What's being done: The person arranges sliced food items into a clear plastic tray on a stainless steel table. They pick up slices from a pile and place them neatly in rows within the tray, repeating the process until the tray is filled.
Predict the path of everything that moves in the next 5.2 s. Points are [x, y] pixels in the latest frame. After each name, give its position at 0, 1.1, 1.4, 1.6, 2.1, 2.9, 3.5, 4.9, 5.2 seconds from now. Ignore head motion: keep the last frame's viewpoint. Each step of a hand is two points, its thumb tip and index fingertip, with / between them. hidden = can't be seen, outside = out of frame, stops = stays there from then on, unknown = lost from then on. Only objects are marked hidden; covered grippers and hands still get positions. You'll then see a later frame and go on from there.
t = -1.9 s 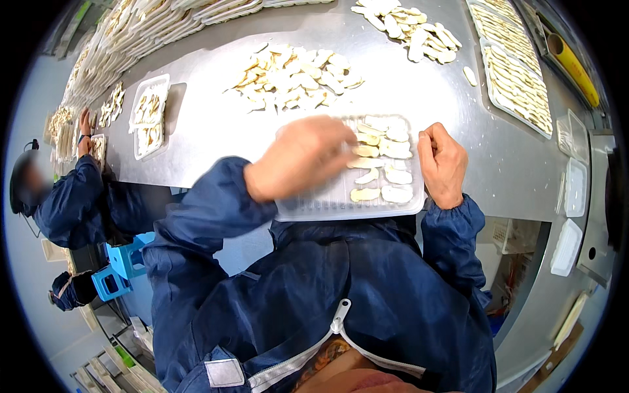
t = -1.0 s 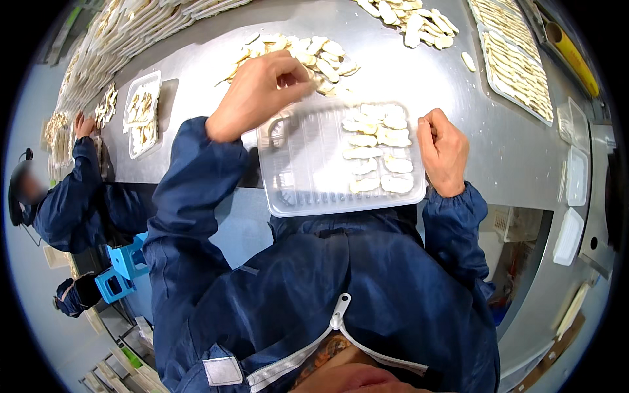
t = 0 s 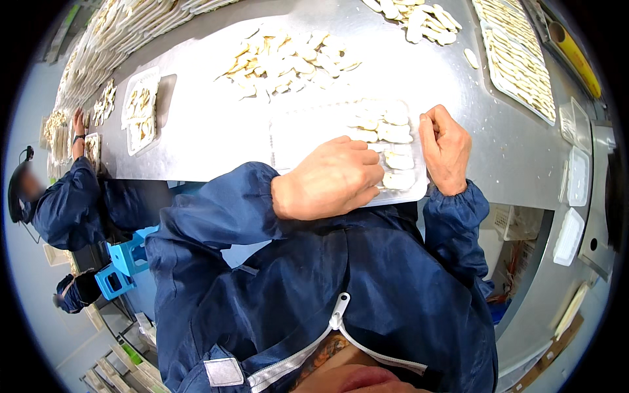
pale oval food slice: hidden hidden hidden hidden [405, 141] [402, 154] hidden [395, 151] [395, 151]
pale oval food slice: hidden hidden hidden hidden hidden hidden hidden [328, 114] [341, 110]
left hand: [375, 190]/[367, 181] [299, 65]/[303, 57] [321, 65]/[326, 58] [323, 61]/[326, 61] [394, 148]/[393, 142] [393, 154]/[398, 147] [391, 168]/[390, 159] [328, 116]/[322, 111] [330, 113]/[326, 110]

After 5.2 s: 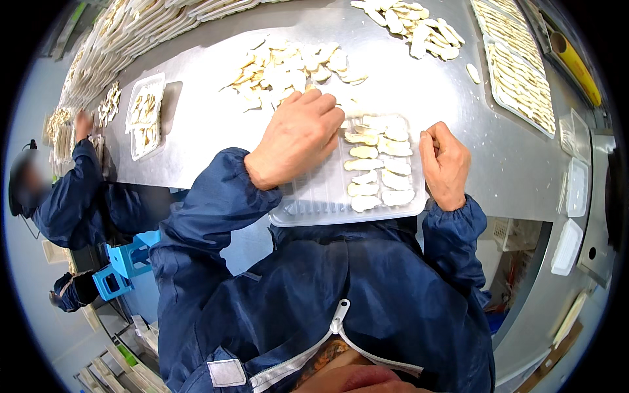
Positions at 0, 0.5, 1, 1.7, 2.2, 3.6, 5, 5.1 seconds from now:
left hand: [333, 128]/[329, 125] [300, 71]/[310, 62] [309, 63]/[315, 57] [330, 131]/[333, 120] [307, 58]/[309, 52] [302, 47]/[310, 35] [302, 118]/[309, 99] [281, 82]/[283, 67]

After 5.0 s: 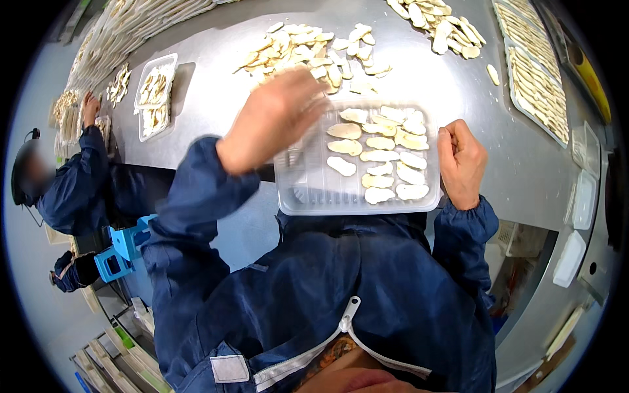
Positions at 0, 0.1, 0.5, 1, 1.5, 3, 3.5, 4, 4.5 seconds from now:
left hand: [319, 105]/[327, 86] [297, 67]/[300, 53] [313, 62]/[304, 58] [330, 189]/[327, 184] [345, 189]/[338, 176] [339, 160]/[332, 151] [311, 81]/[304, 75] [346, 193]/[339, 185] [340, 94]/[332, 88]

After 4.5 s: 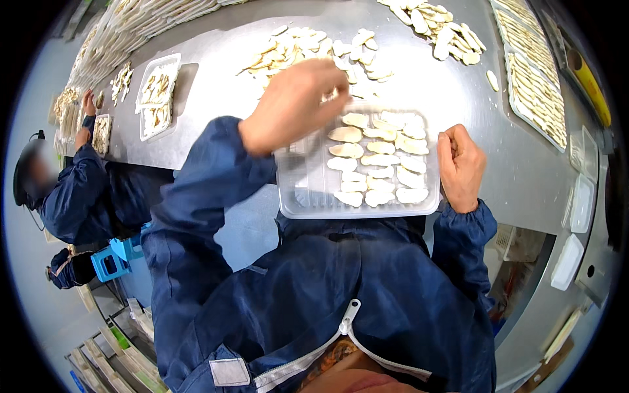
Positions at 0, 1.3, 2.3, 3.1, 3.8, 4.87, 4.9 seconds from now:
pale oval food slice: hidden hidden hidden [339, 61] [316, 141] stops
left hand: [344, 97]/[337, 92] [314, 131]/[312, 126] [331, 66]/[324, 59] [332, 64]/[326, 59] [310, 137]/[312, 131] [311, 122]/[317, 114] [309, 139]/[315, 130]

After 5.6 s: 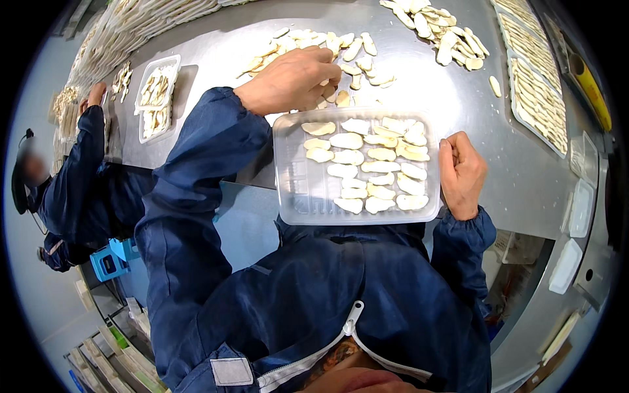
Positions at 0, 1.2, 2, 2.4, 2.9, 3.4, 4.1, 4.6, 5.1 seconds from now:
left hand: [324, 87]/[332, 80] [315, 165]/[321, 158] [287, 113]/[285, 109] [298, 96]/[289, 92] [304, 91]/[296, 88] [315, 86]/[311, 86] [327, 179]/[325, 173] [347, 50]/[334, 45] [346, 68]/[335, 67]

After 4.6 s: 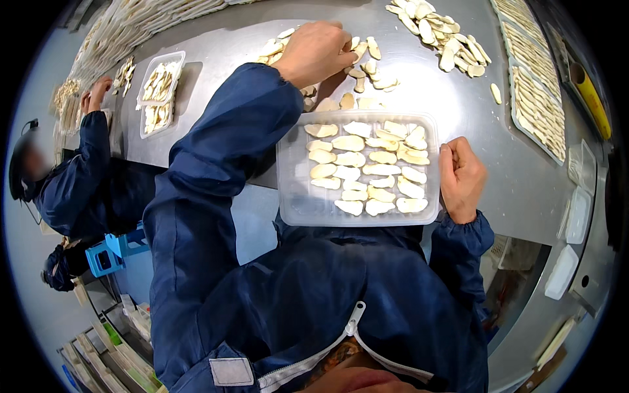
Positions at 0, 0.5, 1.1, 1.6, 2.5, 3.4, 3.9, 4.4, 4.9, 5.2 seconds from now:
pale oval food slice: hidden [354, 73] [327, 192] [327, 192] [327, 192] [327, 192] [327, 192] hidden hidden hidden
pale oval food slice: hidden hidden hidden [284, 89] [322, 208] [322, 208] [322, 208] hidden hidden hidden
left hand: [353, 53]/[340, 48] [351, 71]/[340, 70] [316, 163]/[318, 155] [283, 87]/[282, 82] [328, 113]/[327, 103] [322, 202]/[316, 194] [318, 203]/[314, 194] [340, 211]/[337, 200] [340, 210]/[338, 201] [347, 204]/[346, 200]

